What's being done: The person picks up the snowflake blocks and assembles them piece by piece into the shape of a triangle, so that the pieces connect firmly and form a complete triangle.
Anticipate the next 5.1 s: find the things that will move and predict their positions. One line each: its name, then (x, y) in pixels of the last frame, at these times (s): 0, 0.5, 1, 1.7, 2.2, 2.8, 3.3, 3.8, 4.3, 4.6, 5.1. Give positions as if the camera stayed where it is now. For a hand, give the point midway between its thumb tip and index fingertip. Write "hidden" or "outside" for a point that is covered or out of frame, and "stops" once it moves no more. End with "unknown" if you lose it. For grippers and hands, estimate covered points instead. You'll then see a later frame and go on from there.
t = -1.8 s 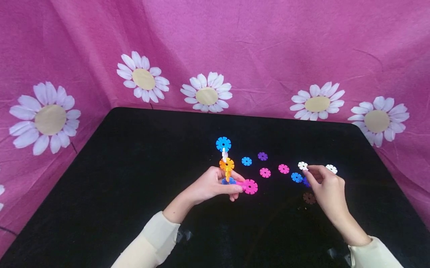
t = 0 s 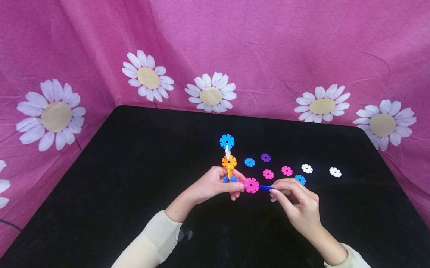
dark blue snowflake block: (266, 188) (265, 189) (260, 191) (259, 190) (257, 183) (257, 184) (258, 184) (258, 185) (258, 185) (257, 186) (254, 185)
brown snowflake block: (314, 201) (314, 201) (314, 201) (314, 201) (312, 200) (311, 199) (307, 189) (278, 189) (270, 189) (268, 188) (265, 186)
right hand: (271, 187) (269, 189) (265, 192) (264, 191) (277, 179) (310, 196) (307, 187) (283, 189) (273, 187) (270, 185) (267, 183)

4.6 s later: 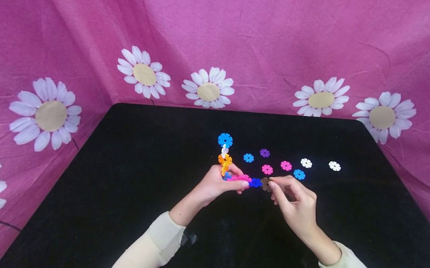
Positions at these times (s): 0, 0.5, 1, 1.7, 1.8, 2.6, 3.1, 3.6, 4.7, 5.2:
dark blue snowflake block: (255, 182) (252, 182) (253, 182) (251, 179) (250, 177) (249, 176) (248, 177) (249, 177) stops
brown snowflake block: (267, 184) (264, 183) (263, 182) (262, 178) (261, 176) (260, 176) (259, 177) (260, 177) stops
light blue snowflake block: (299, 174) (299, 174) (299, 174) (299, 174) (299, 174) (298, 174) (293, 169) (276, 177) (272, 182) (273, 180)
left hand: (247, 178) (245, 178) (246, 178) (245, 173) (244, 171) (243, 170) (242, 171) (242, 171) (244, 173) (244, 175)
right hand: (269, 181) (265, 180) (265, 178) (272, 170) (282, 163) (300, 172) (296, 168) (282, 176) (276, 182) (277, 182)

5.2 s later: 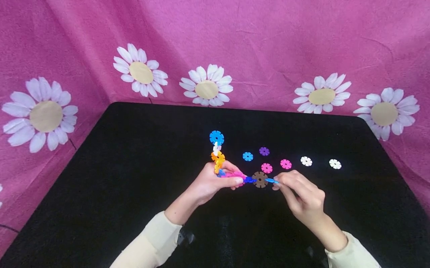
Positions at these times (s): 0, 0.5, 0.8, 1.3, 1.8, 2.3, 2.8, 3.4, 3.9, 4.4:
multicolored snowflake block assembly: (218, 162) (217, 161) (216, 161) (215, 159) (218, 154) (215, 159) (215, 162) (218, 167) (220, 169) (225, 174)
dark blue snowflake block: (249, 179) (248, 180) (248, 179) (247, 177) (245, 179) (243, 183) (239, 190) (243, 195) (244, 199) (246, 209)
brown snowflake block: (260, 179) (259, 181) (259, 181) (258, 179) (255, 180) (253, 184) (248, 195) (253, 199) (253, 204) (255, 216)
light blue snowflake block: (271, 180) (268, 184) (268, 183) (268, 182) (264, 183) (262, 186) (258, 200) (264, 205) (264, 212) (265, 224)
pink snowflake block: (267, 168) (267, 168) (267, 168) (267, 168) (267, 168) (267, 168) (267, 168) (266, 169) (264, 168) (255, 157)
left hand: (243, 174) (241, 173) (241, 172) (240, 170) (228, 148) (223, 144) (221, 145) (223, 148) (225, 145) (233, 150)
right hand: (276, 182) (272, 186) (272, 185) (274, 184) (269, 185) (267, 187) (270, 185) (268, 165) (266, 165) (260, 160)

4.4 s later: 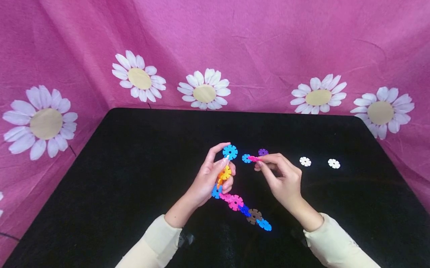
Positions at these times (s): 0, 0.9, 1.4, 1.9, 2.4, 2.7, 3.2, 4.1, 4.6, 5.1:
dark blue snowflake block: (245, 211) (244, 218) (246, 218) (237, 219) (237, 219) (237, 219) (243, 216) (244, 207) stops
brown snowflake block: (255, 217) (252, 224) (256, 223) (246, 226) (246, 225) (246, 225) (253, 221) (253, 211) stops
light blue snowflake block: (265, 225) (262, 235) (266, 232) (255, 235) (255, 234) (256, 234) (262, 229) (264, 215) stops
pink snowflake block: (253, 159) (246, 160) (240, 161) (238, 163) (236, 164) (235, 165) (234, 161) (231, 157) (231, 156) (234, 160)
pink snowflake block: (284, 164) (284, 164) (284, 164) (284, 164) (284, 164) (284, 164) (284, 164) (283, 164) (283, 164) (263, 159)
left hand: (231, 152) (236, 158) (236, 157) (236, 160) (235, 160) (236, 161) (235, 158) (231, 156) (230, 157) (234, 161)
right hand: (258, 161) (250, 164) (243, 165) (241, 166) (240, 167) (238, 169) (238, 164) (283, 157) (283, 160) (267, 157)

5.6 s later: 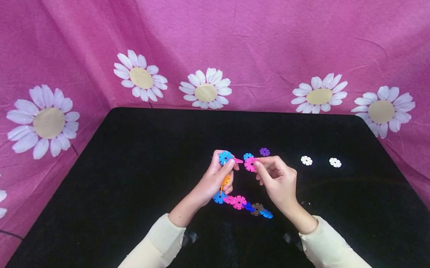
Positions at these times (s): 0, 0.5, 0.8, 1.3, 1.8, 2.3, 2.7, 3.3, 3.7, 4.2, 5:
dark blue snowflake block: (249, 207) (251, 206) (253, 207) (250, 205) (249, 198) (250, 197) (249, 198) (249, 199) (250, 200) (253, 202) (250, 199)
brown snowflake block: (257, 209) (259, 207) (261, 207) (258, 207) (259, 199) (258, 198) (259, 199) (259, 200) (259, 202) (262, 203) (260, 201)
light blue snowflake block: (267, 214) (268, 210) (270, 211) (268, 212) (269, 201) (269, 201) (269, 202) (268, 203) (269, 205) (272, 206) (269, 203)
pink snowflake block: (239, 161) (238, 162) (238, 163) (235, 160) (230, 156) (228, 155) (229, 156) (230, 157) (231, 158) (233, 159) (229, 157)
pink snowflake block: (251, 165) (247, 164) (246, 166) (244, 164) (239, 157) (238, 157) (239, 157) (239, 158) (239, 159) (242, 162) (238, 159)
white snowflake block: (306, 160) (306, 160) (306, 160) (306, 160) (306, 160) (305, 161) (305, 160) (267, 157) (254, 162) (251, 164) (248, 160)
right hand: (256, 162) (252, 163) (252, 164) (249, 162) (276, 150) (306, 156) (305, 157) (273, 158) (260, 163) (256, 165) (254, 163)

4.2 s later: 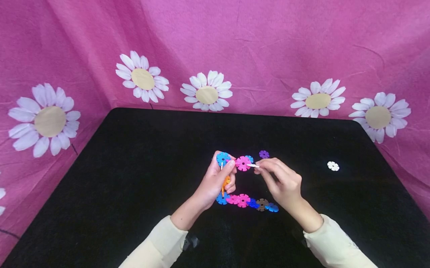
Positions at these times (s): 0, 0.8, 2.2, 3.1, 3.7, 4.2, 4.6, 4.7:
multicolored snowflake block assembly: (226, 182) (223, 179) (217, 175) (218, 175) (220, 176) (213, 172) stops
dark blue snowflake block: (253, 203) (251, 200) (247, 195) (245, 194) (247, 196) (244, 189) stops
brown snowflake block: (262, 205) (260, 202) (256, 196) (254, 195) (256, 196) (253, 189) stops
light blue snowflake block: (272, 208) (269, 204) (267, 198) (265, 197) (266, 198) (263, 189) stops
pink snowflake block: (234, 161) (230, 158) (223, 153) (223, 154) (226, 156) (217, 149) stops
pink snowflake block: (243, 164) (239, 160) (231, 155) (232, 156) (234, 158) (226, 151) stops
white snowflake block: (253, 165) (249, 162) (243, 156) (244, 157) (245, 160) (236, 151) stops
purple snowflake block: (264, 154) (264, 154) (265, 152) (255, 160) (254, 161) (247, 151) stops
left hand: (236, 161) (232, 158) (225, 154) (227, 155) (229, 157) (221, 150) stops
right hand: (257, 166) (255, 165) (268, 150) (260, 159) (258, 162) (259, 153) (256, 152) (254, 154)

